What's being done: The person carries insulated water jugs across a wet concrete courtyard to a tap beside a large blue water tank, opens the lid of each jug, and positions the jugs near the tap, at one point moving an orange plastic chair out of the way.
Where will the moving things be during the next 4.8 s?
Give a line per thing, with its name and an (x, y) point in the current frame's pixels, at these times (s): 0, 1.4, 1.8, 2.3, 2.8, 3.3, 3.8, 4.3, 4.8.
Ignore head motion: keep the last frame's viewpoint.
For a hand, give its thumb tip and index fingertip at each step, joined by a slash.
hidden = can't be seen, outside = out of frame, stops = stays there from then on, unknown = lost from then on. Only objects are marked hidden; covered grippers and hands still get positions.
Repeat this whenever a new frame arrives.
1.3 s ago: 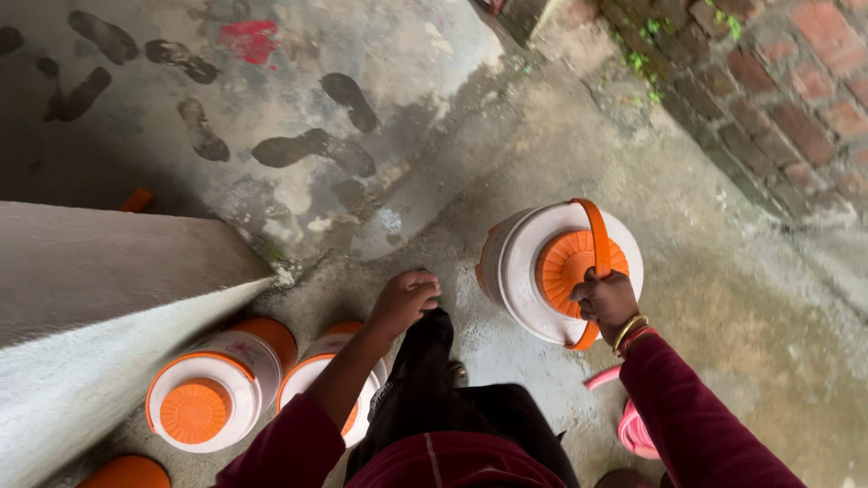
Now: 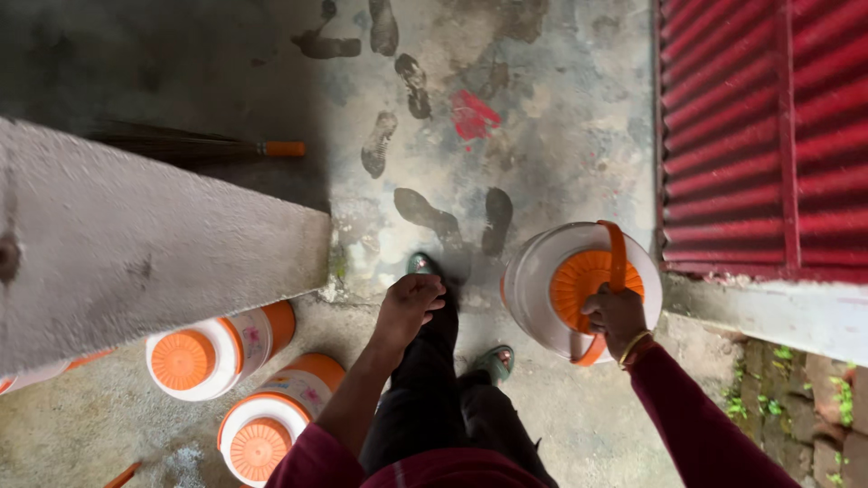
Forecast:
orange and white insulated water jug: (583, 290) outside outside outside outside outside outside outside outside
left hand: (439, 279)/(442, 274) (372, 54)/(377, 64) outside/(302, 6) outside outside outside outside outside outside
right hand: (580, 302)/(607, 297) outside outside outside outside outside outside outside outside

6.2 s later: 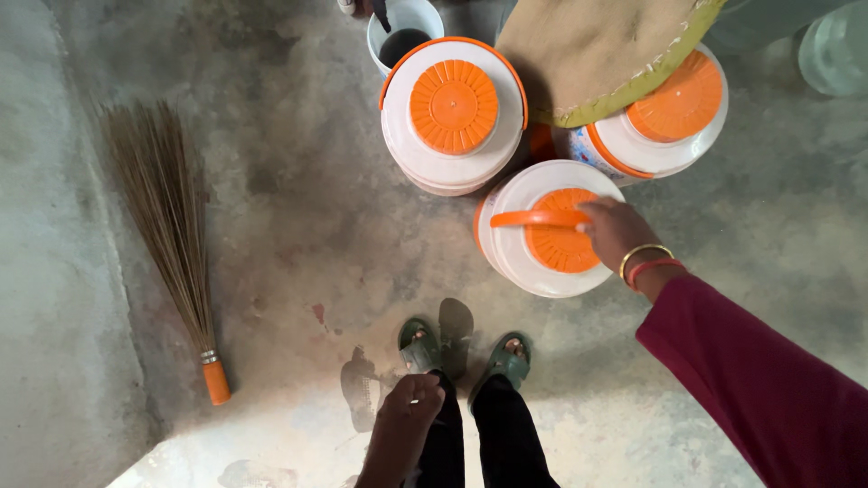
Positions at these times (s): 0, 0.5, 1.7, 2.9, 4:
left hand: (456, 369)/(447, 355) (445, 368)/(442, 354) outside outside outside
right hand: (563, 213)/(558, 187) (542, 309)/(545, 270) outside outside outside

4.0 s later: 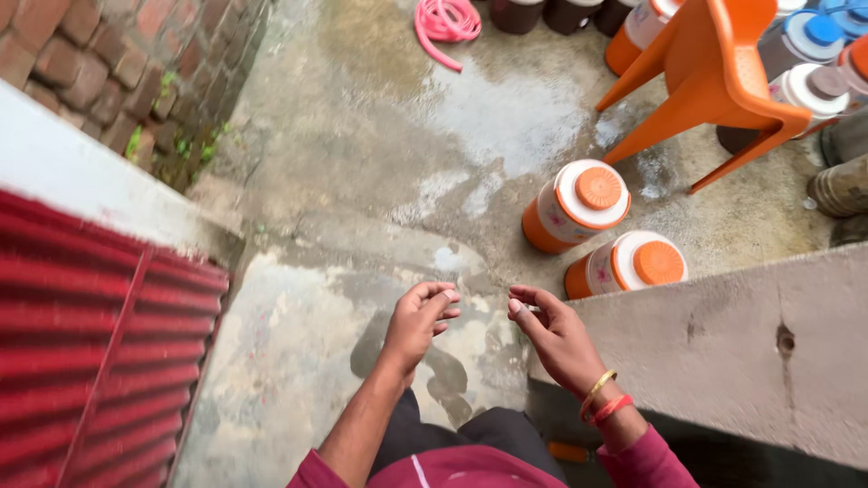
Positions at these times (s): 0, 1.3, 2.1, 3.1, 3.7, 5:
left hand: (445, 296)/(451, 292) (560, 72)/(560, 83) (635, 7)/(634, 20) (773, 10)/(765, 27) (798, 14)/(788, 34) (830, 90)/(819, 103)
right hand: (515, 308)/(510, 292) (603, 86)/(601, 89) (669, 24)/(667, 31) (779, 28)/(774, 46) (801, 21)/(797, 42) (860, 102)/(849, 115)

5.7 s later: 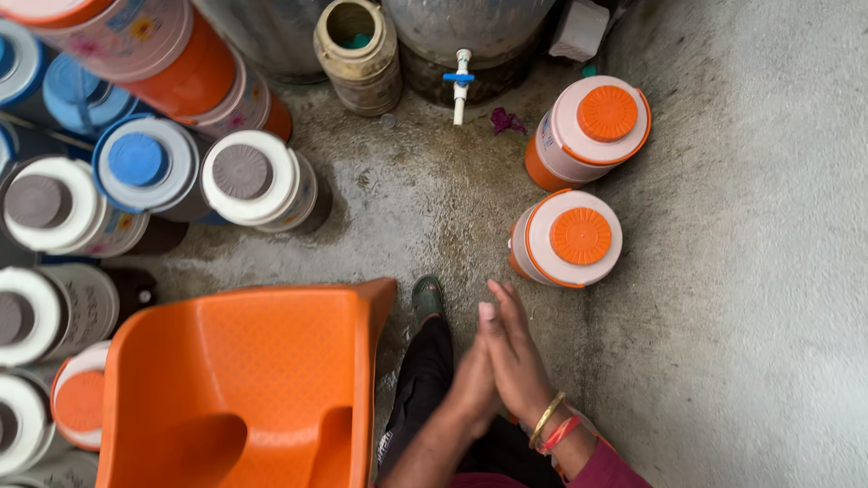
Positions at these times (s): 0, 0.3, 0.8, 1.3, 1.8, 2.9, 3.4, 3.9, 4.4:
orange and white insulated water jug: (567, 240) (567, 240) (567, 240) (567, 240) (567, 240) (566, 243) (565, 240) (546, 241) (525, 230)
left hand: (484, 318)/(508, 309) (482, 253)/(519, 261) (485, 222)/(515, 244) (466, 250)/(475, 265) (473, 262)/(475, 275) (473, 254)/(470, 261) (477, 254)/(473, 263) (472, 248)/(470, 256) (422, 252)/(436, 254)
right hand: (491, 312)/(495, 282) (506, 234)/(500, 218) (510, 223)/(508, 226) (527, 256)/(545, 219) (518, 250)/(541, 208) (547, 222)/(552, 226) (544, 227)/(568, 227) (539, 233)/(564, 222) (524, 214)/(555, 205)

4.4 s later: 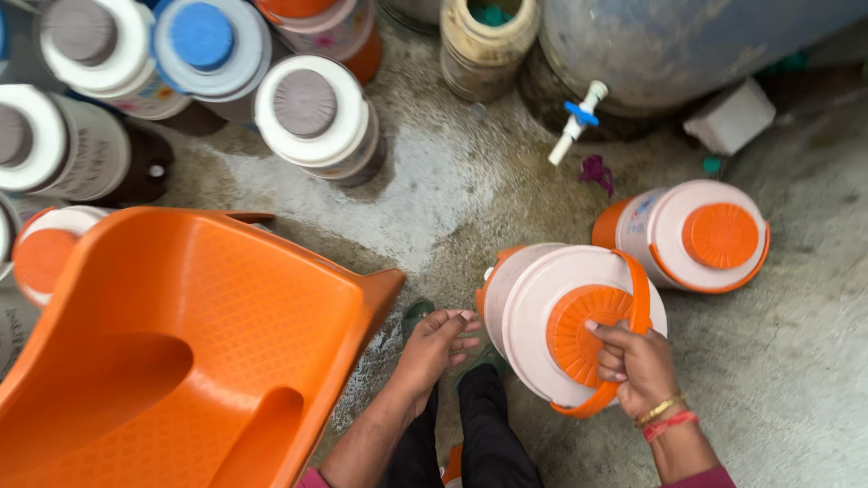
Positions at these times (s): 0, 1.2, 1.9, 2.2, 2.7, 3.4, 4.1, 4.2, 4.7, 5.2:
orange and white insulated water jug: (575, 325) (509, 257) (317, 294) (170, 387) outside hidden outside outside outside outside
left hand: (462, 316)/(474, 318) (305, 369)/(333, 352) outside/(234, 450) outside outside outside outside outside outside outside
right hand: (593, 328)/(634, 341) (519, 215)/(549, 204) (305, 235)/(339, 209) (177, 327)/(197, 307) outside outside outside outside outside outside

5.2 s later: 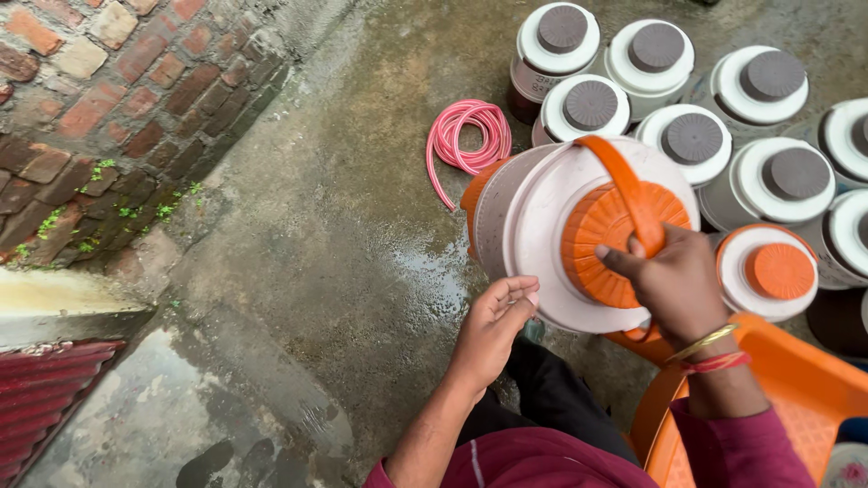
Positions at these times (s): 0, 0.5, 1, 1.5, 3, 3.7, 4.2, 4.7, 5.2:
orange and white insulated water jug: (583, 233) (601, 168) (552, 101) (466, 32) outside outside outside outside outside
left hand: (532, 299)/(537, 282) (563, 237)/(553, 226) (534, 155)/(529, 142) (486, 107)/(500, 85) (422, 8)/(415, 11) (432, 10)/(430, 3) (423, 14)/(419, 14) (438, 32)/(442, 15) outside
right hand: (600, 253)/(635, 265) (575, 216)/(600, 221) (553, 172)/(576, 179) (511, 140)/(520, 134) (459, 109)/(474, 103) (433, 141)/(448, 141) (440, 154)/(452, 154) (439, 147)/(453, 146) (472, 77)/(492, 68)

